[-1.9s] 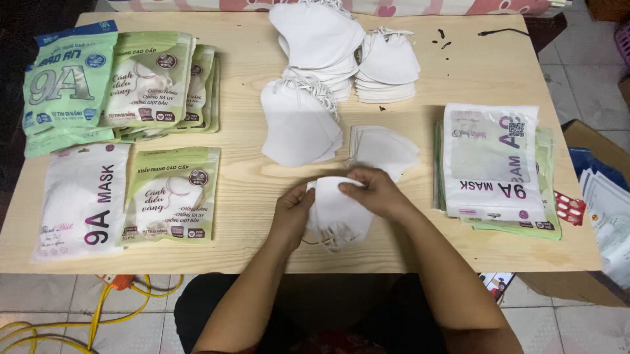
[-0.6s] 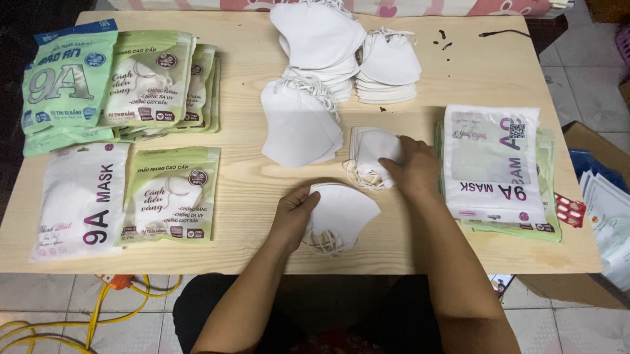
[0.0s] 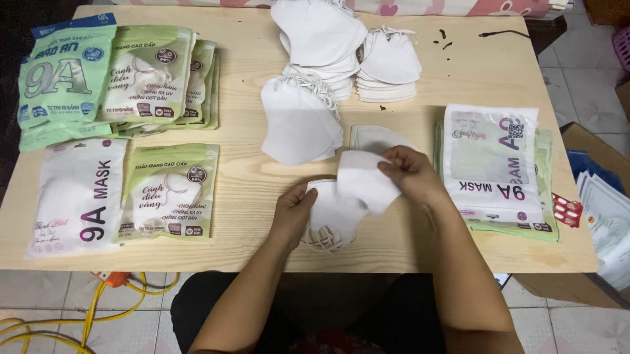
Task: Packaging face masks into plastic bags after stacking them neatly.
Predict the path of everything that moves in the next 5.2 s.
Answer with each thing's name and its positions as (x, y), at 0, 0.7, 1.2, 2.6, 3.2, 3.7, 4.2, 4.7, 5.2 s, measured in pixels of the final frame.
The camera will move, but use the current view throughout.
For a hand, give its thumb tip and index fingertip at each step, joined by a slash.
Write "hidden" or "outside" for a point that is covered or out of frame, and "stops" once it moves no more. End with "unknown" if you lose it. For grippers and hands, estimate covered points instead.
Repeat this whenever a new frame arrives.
small stack of white face masks: (378, 141) (378, 141) (378, 141) (378, 141) (378, 141) (378, 141) (378, 141) (383, 147) (386, 163)
right hand: (381, 166)/(382, 158) (346, 188)/(346, 182) (374, 158)/(399, 127) (392, 173)/(391, 160) (356, 183)/(356, 177) (365, 176)/(363, 171) (353, 184)/(352, 179) (374, 172)/(373, 157) (384, 167)/(399, 146)

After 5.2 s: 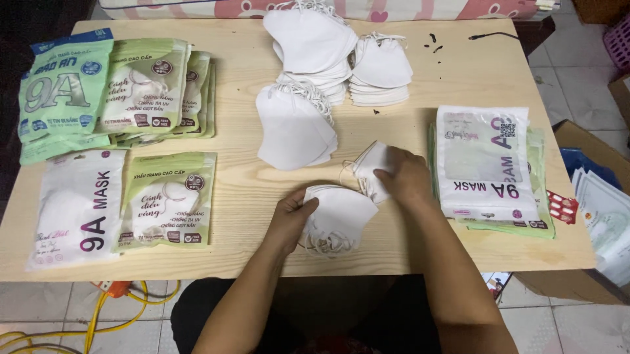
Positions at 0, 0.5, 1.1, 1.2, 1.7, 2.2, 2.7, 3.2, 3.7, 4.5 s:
left hand: (320, 200)/(321, 189) (315, 200)/(309, 174) (316, 196)/(321, 191) (311, 190)/(321, 191) (317, 197)/(321, 198) (318, 198)/(322, 199) (316, 199)/(320, 199) (317, 196)/(323, 197) (319, 199)/(322, 199) (308, 193)/(316, 192)
right hand: (378, 171)/(393, 150) (382, 171)/(388, 146) (370, 177)/(368, 166) (348, 187)/(347, 177) (378, 165)/(382, 153) (384, 171)/(393, 147) (391, 154)/(389, 148) (353, 188)/(350, 182) (351, 182)/(352, 174) (403, 148)/(402, 142)

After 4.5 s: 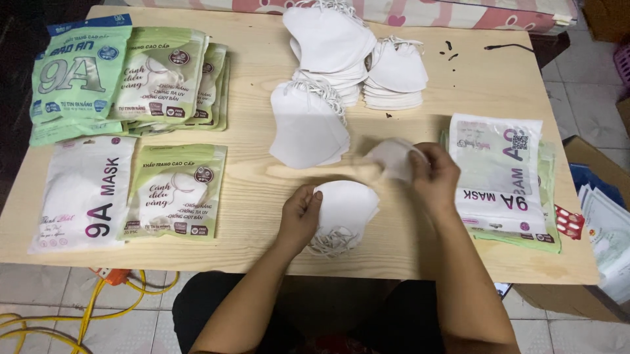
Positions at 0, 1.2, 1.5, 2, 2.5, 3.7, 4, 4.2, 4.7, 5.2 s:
bunch of white face masks: (343, 212) (319, 197) (329, 203) (340, 216) (339, 216) (338, 217) (342, 213) (342, 213) (339, 212) (344, 214)
left hand: (319, 192)/(327, 191) (282, 174)/(288, 169) (295, 182)/(304, 174) (321, 192)/(331, 188) (321, 192)/(331, 188) (325, 191)/(335, 190) (327, 196)/(334, 193) (327, 195)/(334, 193) (322, 193)/(331, 189) (320, 188)/(332, 190)
right hand: (416, 152)/(416, 146) (334, 208)/(344, 174) (351, 196)/(352, 170) (388, 172)/(388, 154) (396, 166)/(390, 161) (345, 192)/(344, 187) (379, 166)/(383, 156) (384, 175)/(397, 150) (396, 163)/(400, 157) (351, 197)/(352, 191)

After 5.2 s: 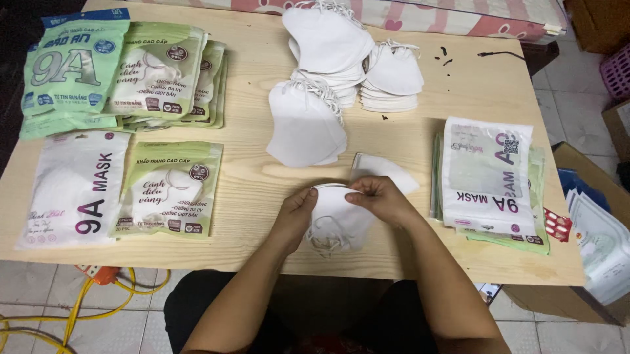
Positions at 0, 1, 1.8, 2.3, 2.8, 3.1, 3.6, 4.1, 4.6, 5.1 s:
right hand: (347, 198)/(348, 191) (384, 169)/(389, 161) (348, 196)/(348, 192) (377, 179)/(389, 156) (386, 175)/(393, 164) (396, 170)/(395, 162) (419, 158)/(423, 146) (358, 189)/(356, 180) (356, 188)/(354, 181) (353, 194)/(351, 186)

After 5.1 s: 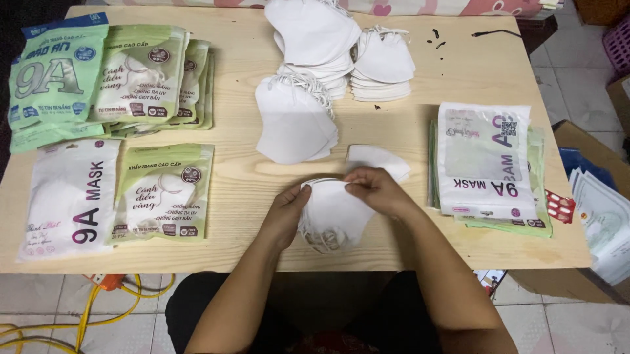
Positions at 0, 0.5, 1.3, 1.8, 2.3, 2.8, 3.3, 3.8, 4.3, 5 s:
small stack of white face masks: (377, 160) (377, 160) (377, 160) (377, 160) (377, 173) (403, 178) (338, 231) (308, 235) (343, 225) hidden
right hand: (347, 188)/(344, 180) (372, 170)/(385, 143) (380, 164)/(384, 157) (366, 172)/(367, 162) (375, 169)/(383, 153) (415, 156)/(420, 145) (370, 182)/(372, 171) (354, 187)/(357, 178) (371, 176)/(374, 168) (348, 176)/(347, 174)

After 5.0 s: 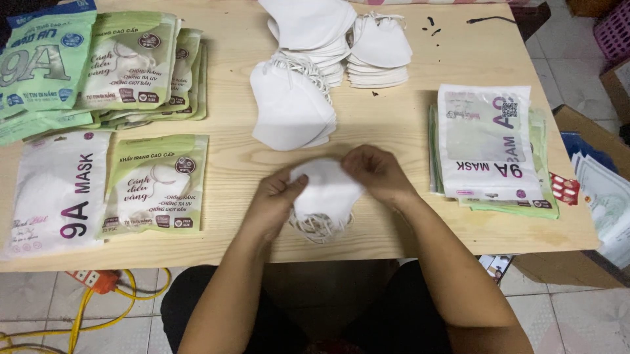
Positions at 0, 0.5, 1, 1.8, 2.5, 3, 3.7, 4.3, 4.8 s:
bunch of white face masks: (324, 194) (288, 172) (324, 195) (326, 194) (336, 205) (334, 202) (339, 208) (319, 196) (322, 194)
small stack of white face masks: hidden (340, 189) (372, 160) stops
left hand: (309, 175)/(314, 164) (252, 160)/(254, 145) (309, 178)/(316, 168) (313, 180)/(322, 177) (313, 180)/(328, 180) (316, 180)/(327, 182) (323, 181)/(333, 184) (298, 174)/(306, 166) (302, 175)/(310, 166)
right hand: (345, 163)/(344, 161) (304, 215)/(304, 196) (381, 146)/(380, 134) (400, 157)/(401, 150) (351, 186)/(348, 173) (350, 178)/(351, 168) (341, 184)/(341, 177) (371, 169)/(378, 141) (403, 137)/(404, 133)

